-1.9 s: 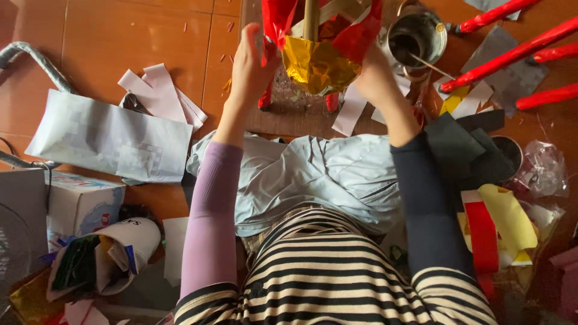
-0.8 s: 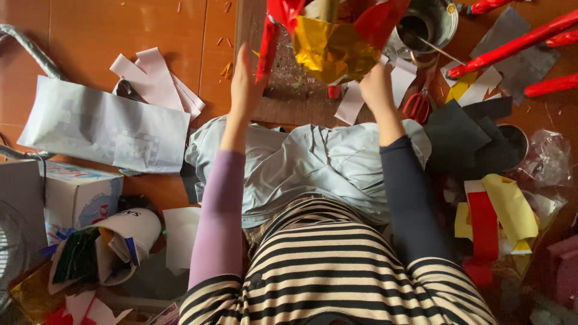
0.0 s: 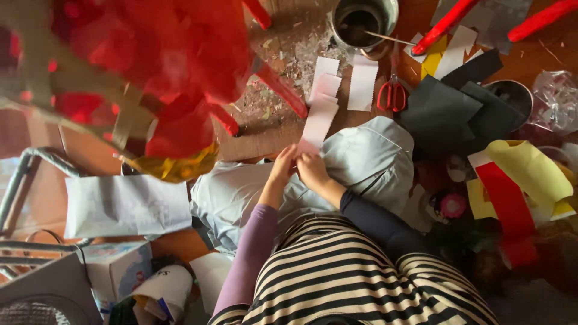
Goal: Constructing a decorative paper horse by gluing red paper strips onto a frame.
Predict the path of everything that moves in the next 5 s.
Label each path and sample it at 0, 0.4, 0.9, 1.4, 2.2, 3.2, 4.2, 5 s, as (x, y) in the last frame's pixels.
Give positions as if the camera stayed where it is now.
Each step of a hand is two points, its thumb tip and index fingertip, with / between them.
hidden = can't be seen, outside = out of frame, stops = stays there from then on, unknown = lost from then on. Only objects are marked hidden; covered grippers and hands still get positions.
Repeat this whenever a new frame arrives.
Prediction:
thin glue applicator stick: (390, 38) (390, 38) (358, 53) (304, 152) (294, 182) (272, 123) (360, 83) (360, 83)
red paper strip with white back: (317, 125) (318, 136) (287, 140) (278, 141) (274, 134) (279, 138) (278, 144) (271, 159)
left hand: (293, 147)/(297, 147) (293, 158)/(292, 154) (278, 155)/(274, 151) (288, 157)/(286, 152) (283, 151)/(291, 147) (281, 154)/(289, 152) (280, 157)/(289, 153) (259, 158)/(274, 157)
right hand: (300, 164)/(300, 161) (349, 83)/(347, 79) (371, 75)/(367, 72) (326, 165)/(320, 156) (315, 194)/(308, 185) (291, 139)/(285, 129) (347, 137)/(348, 125) (278, 173)/(268, 168)

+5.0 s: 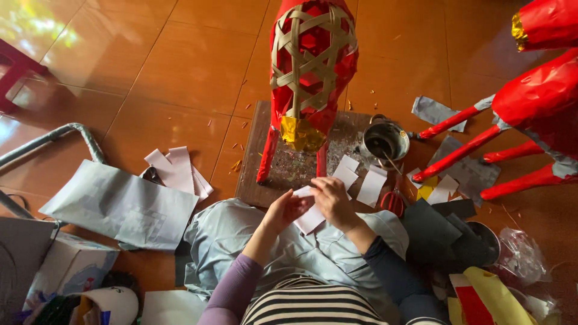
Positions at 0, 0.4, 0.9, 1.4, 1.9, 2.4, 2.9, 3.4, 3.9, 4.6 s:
red paper horse with woven bamboo frame: (312, 72) (312, 72) (312, 72) (312, 72) (312, 72) (305, 60) (301, 67) (305, 124) stops
red paper strip with white back: (304, 192) (302, 191) (337, 57) (299, 16) (299, 7) (296, 9) (297, 17) (274, 41) (253, 62) (253, 62)
red paper strip with white back: (312, 218) (312, 218) (312, 218) (312, 218) (312, 218) (312, 218) (312, 218) (312, 218) (328, 220) (331, 214)
left hand: (291, 192)/(303, 196) (284, 199)/(284, 188) (207, 69)/(203, 79) outside/(197, 21) (232, 26)/(242, 2) (265, 40)/(270, 18) (268, 71)/(275, 52) (242, 98)/(249, 82) (309, 227)/(306, 221) (310, 225)/(307, 226)
right hand: (315, 196)/(311, 187) (333, 185)/(330, 180) (475, 56)/(452, 65) outside/(409, 34) (375, 22)/outside (345, 38)/(339, 11) (337, 62)/(328, 43) (361, 100)/(355, 81) (347, 199)/(344, 194) (392, 178)/(388, 176)

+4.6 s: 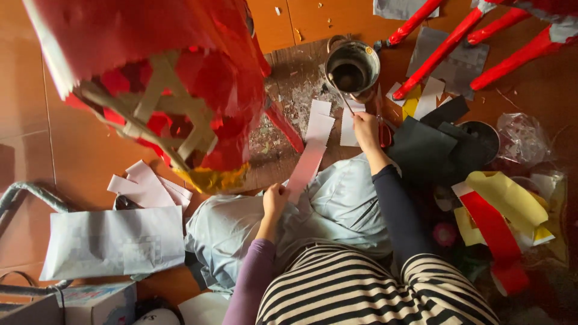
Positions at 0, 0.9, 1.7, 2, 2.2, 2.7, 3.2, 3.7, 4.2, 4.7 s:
thin glue applicator stick: (343, 98) (266, 168) (264, 192) (268, 194) (274, 177) (253, 146) (271, 148) (326, 107) stops
red paper strip with white back: (305, 170) (276, 162) (273, 155) (274, 155) (272, 153) (272, 158) (274, 159) (263, 158) (259, 186) (254, 197)
left hand: (288, 189)/(284, 190) (276, 179)/(274, 177) (276, 174)/(282, 170) (274, 172)/(281, 168) (272, 172)/(281, 166) (275, 175)/(282, 171) (274, 176)/(283, 172) (263, 168)/(272, 163) (256, 174)/(265, 170) (266, 193)/(258, 178)
right hand: (356, 114)/(352, 113) (306, 175)/(299, 166) (312, 208)/(305, 200) (314, 208)/(309, 201) (317, 190)/(312, 183) (283, 159)/(277, 152) (294, 158)/(287, 149) (332, 143)/(332, 134) (279, 183)/(270, 179) (273, 197)/(267, 193)

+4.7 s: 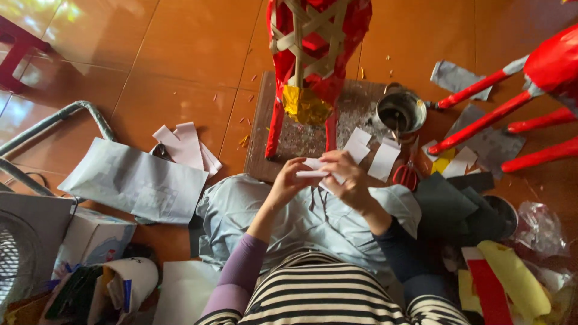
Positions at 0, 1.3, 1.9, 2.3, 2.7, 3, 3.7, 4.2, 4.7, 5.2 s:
red paper horse with woven bamboo frame: (314, 50) (314, 50) (302, 21) (300, 20) (303, 21) (300, 28) (300, 65) stops
thin glue applicator stick: (397, 126) (397, 126) (397, 126) (397, 126) (397, 126) (397, 126) (397, 126) (397, 126) (415, 133) (410, 133)
red paper strip with white back: (312, 170) outside outside outside outside (302, 2) (284, 23) (271, 38) stops
red paper strip with white back: (354, 153) (354, 153) (354, 153) (354, 153) (354, 153) (354, 153) (354, 153) (341, 174) (333, 195) (320, 182)
left hand: (311, 184)/(308, 167) outside outside outside outside (248, 7)/(277, 3) (265, 132)/(271, 132) (311, 194)/(316, 195) (311, 206)/(311, 207) (294, 198)/(296, 194)
right hand: (327, 176)/(324, 170) outside outside outside (369, 6)/outside (360, 21)/(329, 8) (344, 140)/(345, 136) (324, 197)/(325, 198) (379, 153)/(383, 144) (388, 156)/(383, 152)

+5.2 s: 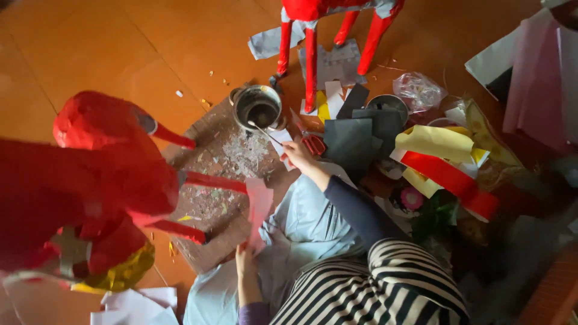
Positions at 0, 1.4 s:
thin glue applicator stick: (267, 135) (205, 285)
red paper strip with white back: (258, 209) (241, 229)
left hand: (253, 240)/(252, 234) (269, 229)/(272, 223)
right hand: (283, 146)/(278, 146) (293, 241)/(284, 235)

